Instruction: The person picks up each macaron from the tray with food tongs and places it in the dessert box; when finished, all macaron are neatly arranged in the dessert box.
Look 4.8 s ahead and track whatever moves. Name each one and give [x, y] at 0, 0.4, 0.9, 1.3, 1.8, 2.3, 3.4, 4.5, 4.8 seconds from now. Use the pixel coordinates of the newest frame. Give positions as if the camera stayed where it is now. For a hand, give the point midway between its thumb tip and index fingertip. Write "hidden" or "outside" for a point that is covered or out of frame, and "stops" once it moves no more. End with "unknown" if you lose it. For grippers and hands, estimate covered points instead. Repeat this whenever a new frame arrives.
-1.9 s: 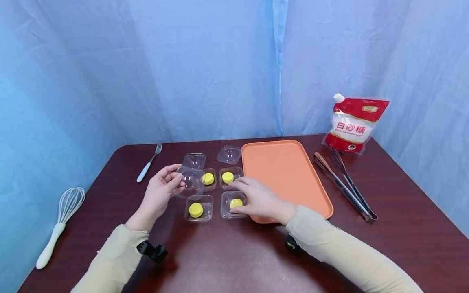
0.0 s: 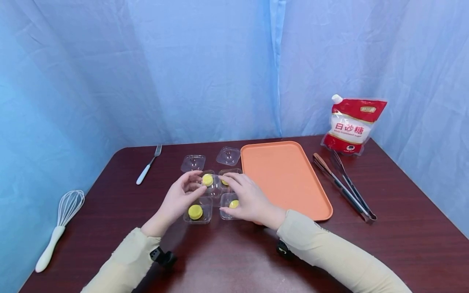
clear plastic domed lid: [211, 186] [210, 193] [207, 201] [202, 203] [200, 206] [199, 208] stops
left hand: [209, 180] [209, 192] [207, 201] [203, 205] [200, 205] [200, 208] stops
right hand: [224, 192] [222, 197] [217, 201] [213, 203] [208, 204] [208, 207] [207, 208] stops

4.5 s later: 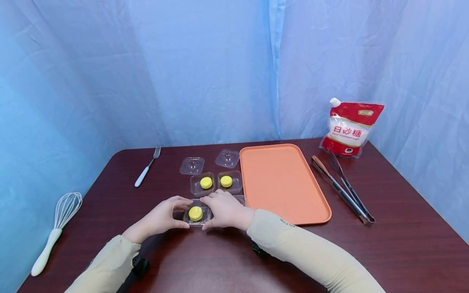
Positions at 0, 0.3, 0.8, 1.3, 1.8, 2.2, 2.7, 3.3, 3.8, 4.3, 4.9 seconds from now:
left hand: [197, 212] [197, 213] [196, 212] [193, 203] [191, 188] [189, 177] [193, 171] [199, 167] [201, 167] [202, 168] [197, 170]

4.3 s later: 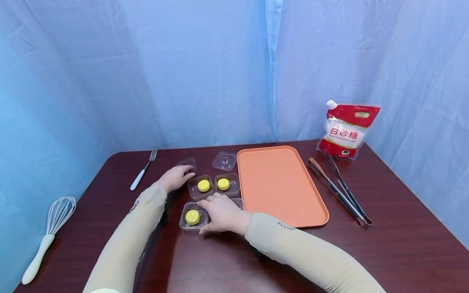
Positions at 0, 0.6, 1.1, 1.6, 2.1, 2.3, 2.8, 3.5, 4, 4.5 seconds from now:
clear plastic domed lid: [186, 167] [185, 166] [183, 168] [179, 170] [174, 168] [178, 169] [186, 169] [196, 173] [201, 178] [202, 181]
left hand: [199, 171] [194, 172] [192, 171] [185, 166] [180, 163] [180, 162] [183, 161] [189, 167] [194, 171] [197, 174]
right hand: [203, 216] [203, 216] [203, 216] [203, 216] [203, 216] [203, 216] [204, 207] [210, 187] [212, 183] [212, 183]

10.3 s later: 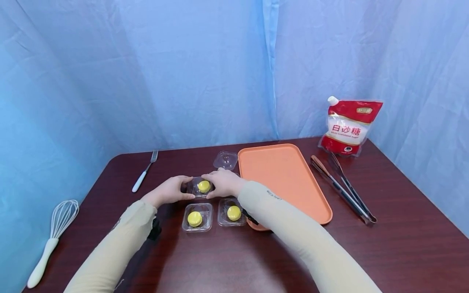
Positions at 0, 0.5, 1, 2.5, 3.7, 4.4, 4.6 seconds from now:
right hand: [208, 186] [213, 180] [227, 170] [233, 165] [234, 163] [233, 160] [235, 156]

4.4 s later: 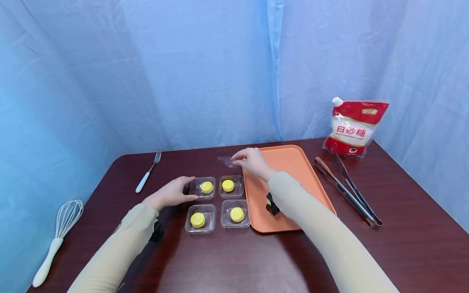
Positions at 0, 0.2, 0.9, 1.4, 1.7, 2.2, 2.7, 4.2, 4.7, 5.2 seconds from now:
clear plastic domed lid: [229, 161] [231, 158] [233, 162] [232, 168] [231, 171] [230, 173] [230, 176] [231, 184] stops
left hand: [202, 186] [200, 180] [216, 171] [226, 173] [227, 174] [227, 176] [232, 175] [232, 185] [232, 188] [232, 189]
right hand: [236, 161] [238, 157] [243, 155] [240, 162] [240, 163] [242, 163] [240, 175] [238, 184] stops

